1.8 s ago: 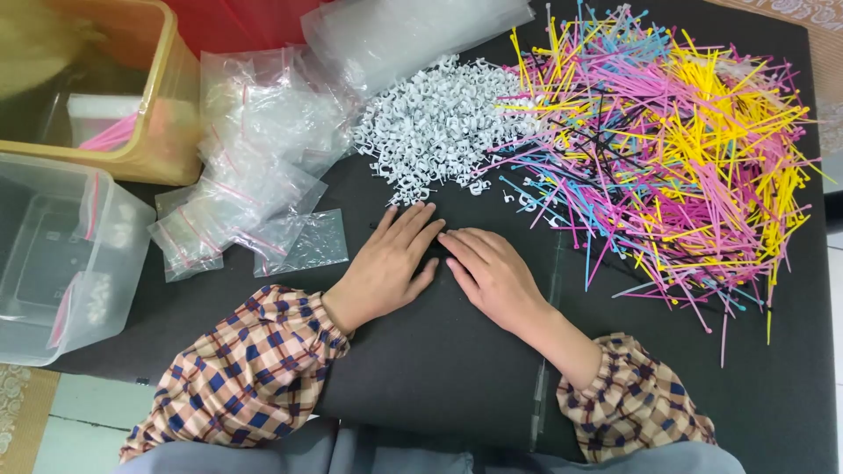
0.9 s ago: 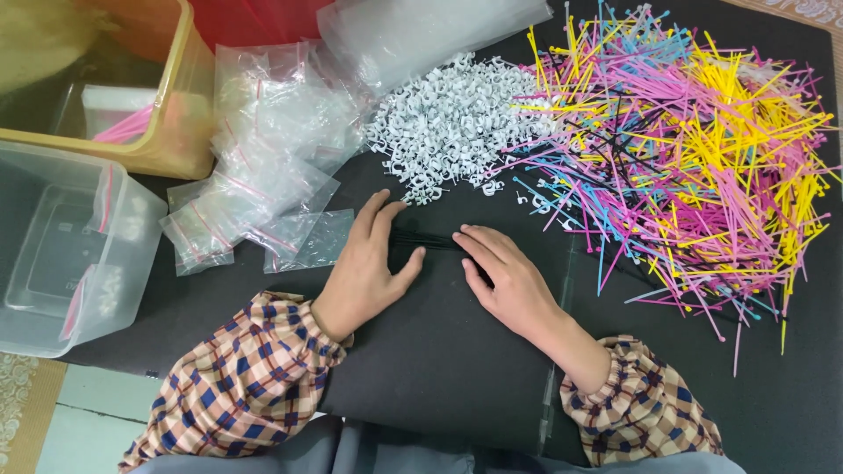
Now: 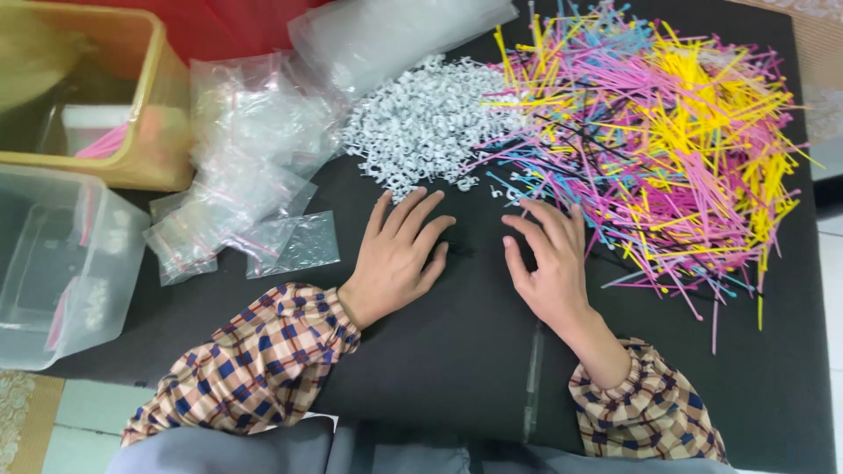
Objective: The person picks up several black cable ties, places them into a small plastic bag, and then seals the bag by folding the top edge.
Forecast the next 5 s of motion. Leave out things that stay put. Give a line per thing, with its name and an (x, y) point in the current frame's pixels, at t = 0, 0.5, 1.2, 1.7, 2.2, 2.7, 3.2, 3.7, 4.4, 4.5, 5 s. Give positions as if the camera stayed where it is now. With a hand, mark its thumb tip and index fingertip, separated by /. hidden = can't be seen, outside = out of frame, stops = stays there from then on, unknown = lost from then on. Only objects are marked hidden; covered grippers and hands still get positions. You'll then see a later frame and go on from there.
bundle of black cable ties: (452, 250) (452, 250) (452, 250) (452, 250) (464, 247) (413, 251) (421, 252) (458, 248) stops
left hand: (444, 242)/(451, 215) (464, 164)/(461, 171) (467, 148)/(481, 137) (465, 152)/(481, 145) (467, 231)/(477, 223) (405, 253)/(397, 248) (413, 256)/(413, 242) (450, 242)/(450, 218) (487, 122)/(493, 121) stops
right hand: (506, 235)/(504, 216) (526, 207)/(549, 176) (566, 203)/(566, 177) (579, 206)/(578, 179) (504, 253)/(489, 246) (433, 270)/(417, 250) (440, 262)/(428, 249) (494, 221)/(493, 205) (571, 178)/(569, 174) (570, 177)/(572, 173) (587, 167)/(587, 159)

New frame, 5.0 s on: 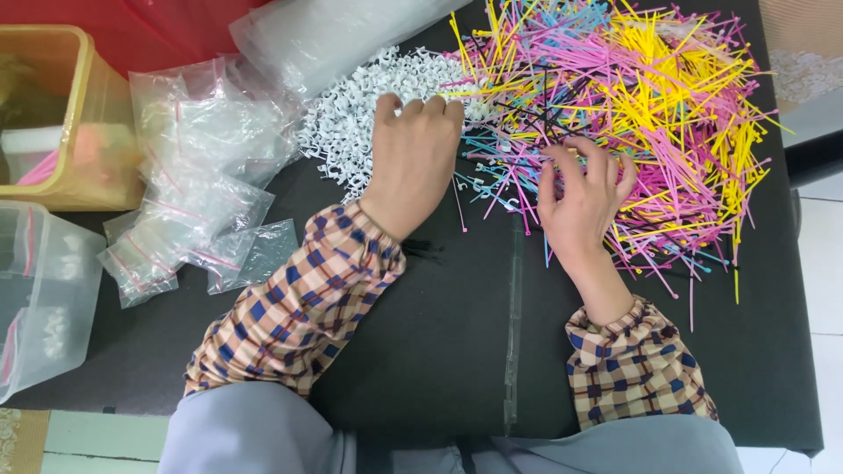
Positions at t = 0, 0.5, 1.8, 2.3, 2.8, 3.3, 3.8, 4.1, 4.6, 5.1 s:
bundle of black cable ties: (416, 248) (416, 248) (391, 259) (379, 262) (392, 263) (351, 257) stops
left hand: (435, 124)/(447, 116) (429, 194)/(437, 189) (367, 245)/(365, 242) (368, 239)/(372, 220) (398, 261)/(397, 247) (478, 223)/(479, 215) (496, 191)/(499, 188) (494, 185)/(504, 176) (525, 183)/(527, 173) (479, 143)/(492, 132)
right hand: (549, 157)/(549, 149) (523, 167)/(524, 163) (442, 255)/(434, 248) (418, 274)/(409, 248) (423, 263)/(420, 246) (534, 206)/(537, 202) (536, 213)/(539, 208) (546, 204)/(548, 198) (551, 192)/(551, 188) (581, 186)/(581, 181)

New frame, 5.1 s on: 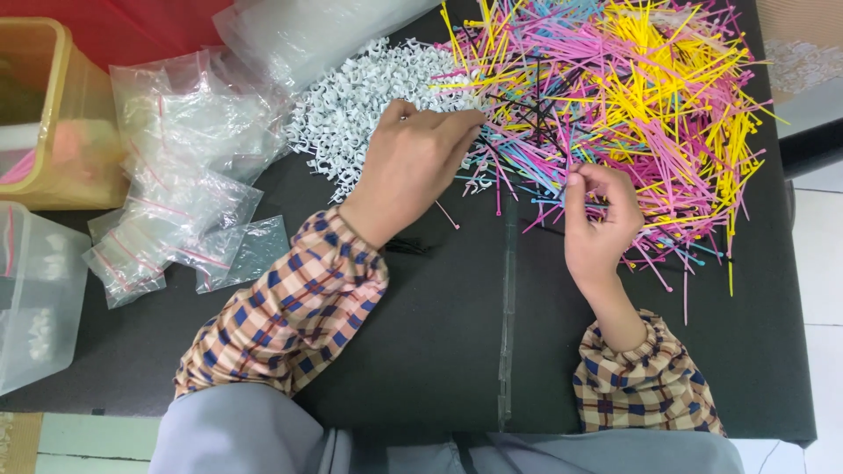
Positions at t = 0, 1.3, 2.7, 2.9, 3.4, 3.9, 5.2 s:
bundle of black cable ties: (399, 246) (377, 251) (425, 254) (425, 254) (414, 246) (377, 248) (405, 252)
left hand: (469, 129)/(482, 117) (364, 262)/(362, 222) (473, 178)/(480, 176) (474, 170)/(477, 169) (378, 228)/(374, 224) (349, 254)/(348, 238) (378, 258)/(377, 233)
right hand: (572, 173)/(572, 168) (408, 270)/(388, 240) (514, 186)/(514, 185) (518, 182)/(517, 175) (451, 241)/(439, 231) (389, 261)/(380, 232) (513, 171)/(510, 164)

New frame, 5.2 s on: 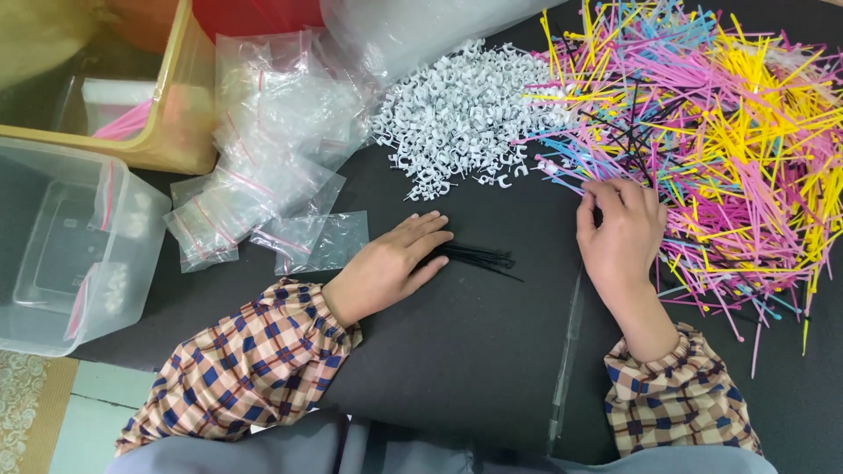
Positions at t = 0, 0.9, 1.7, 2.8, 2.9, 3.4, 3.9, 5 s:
bundle of black cable ties: (468, 255) (460, 245) stops
long clear plastic bag: hidden hidden hidden hidden hidden hidden (425, 23) (416, 57)
left hand: (446, 257)/(449, 233) (419, 252)/(429, 231) (425, 264)/(426, 218) (424, 244)/(430, 222) (426, 249)/(430, 223) (437, 250)/(435, 216) (386, 75)/(380, 65) (425, 96)/(437, 67)
right hand: (589, 191)/(587, 184) (496, 250)/(491, 237) (521, 251)/(503, 227) (496, 245)/(491, 233) (495, 249)/(493, 235) (491, 245)/(492, 220) (420, 78)/(419, 38) (459, 88)/(450, 74)

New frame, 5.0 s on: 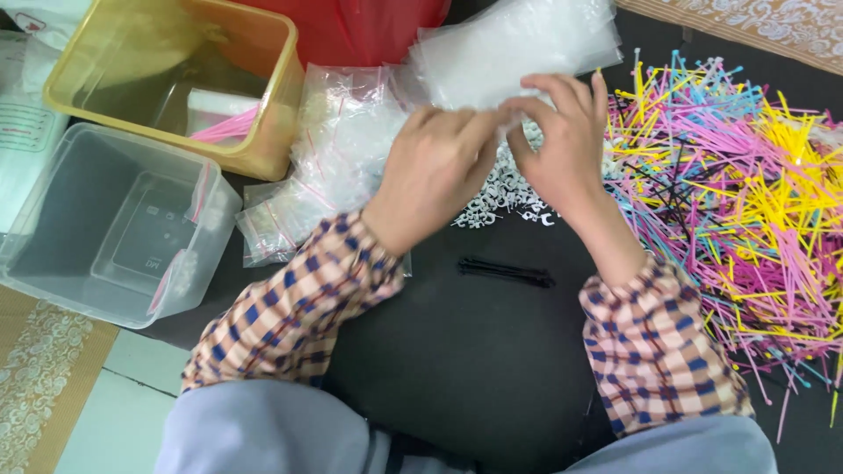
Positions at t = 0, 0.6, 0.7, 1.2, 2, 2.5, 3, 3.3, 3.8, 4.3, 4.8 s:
long clear plastic bag: (481, 99) (478, 215) (481, 219) (495, 238) (512, 242) (538, 225) (545, 258) (531, 266) (532, 264) (529, 271) (527, 284)
left hand: (489, 134)/(504, 111) (542, 294)/(533, 283) (544, 309)/(537, 285) (521, 287)/(525, 280) (513, 300)/(522, 278) (519, 298)/(526, 294) (522, 302)/(526, 303) (525, 286)/(540, 292) (524, 307)/(527, 303) (528, 318)/(531, 309) (507, 264)/(505, 264)
right hand: (513, 128)/(507, 115) (509, 311)/(522, 287) (521, 302)/(520, 294) (573, 269)/(557, 266) (598, 275)/(599, 292) (572, 285)/(572, 285) (579, 270)/(559, 289) (558, 314)/(570, 299) (570, 285)/(551, 284) (565, 287)/(551, 275) (589, 266)/(559, 267)

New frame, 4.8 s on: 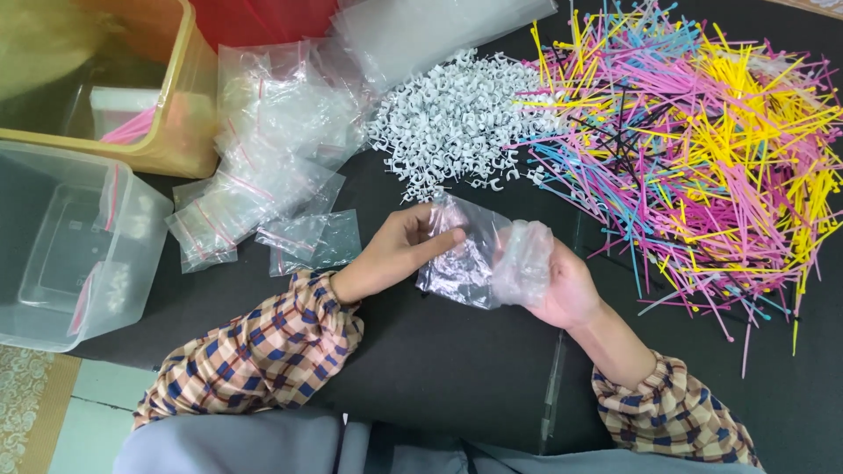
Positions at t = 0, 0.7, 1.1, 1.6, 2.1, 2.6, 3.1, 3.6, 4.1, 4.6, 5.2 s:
bundle of black cable ties: hidden hidden (457, 229) (457, 229) (461, 262) (493, 259) (486, 257) (506, 254) (490, 251) (504, 248) (499, 250)
long clear plastic bag: (482, 257) (471, 242) (431, 300) (374, 214) (389, 221) (415, 254) (371, 211) (434, 294) (396, 231) (414, 242) (425, 281)
small clear zip bag: (316, 242) (316, 242) (316, 242) (292, 233) (298, 229) stops
left hand: (459, 239)/(458, 239) (445, 222)/(450, 223) (450, 225)/(477, 257) (348, 129)/(407, 141) (369, 147)/(416, 156) (419, 204)/(452, 215) (358, 155)/(415, 170) (453, 233)/(490, 254) (381, 154)/(416, 176) (406, 190)/(454, 195) (442, 241)/(475, 239)
right hand: (542, 232)/(512, 236) (514, 251)/(513, 244) (488, 301)/(482, 289) (466, 274)/(464, 225) (481, 259)/(470, 247) (509, 252)/(506, 236) (508, 250)/(504, 238) (513, 249)/(508, 239) (529, 237)/(522, 233) (550, 233)/(539, 233) (502, 287)/(489, 254)

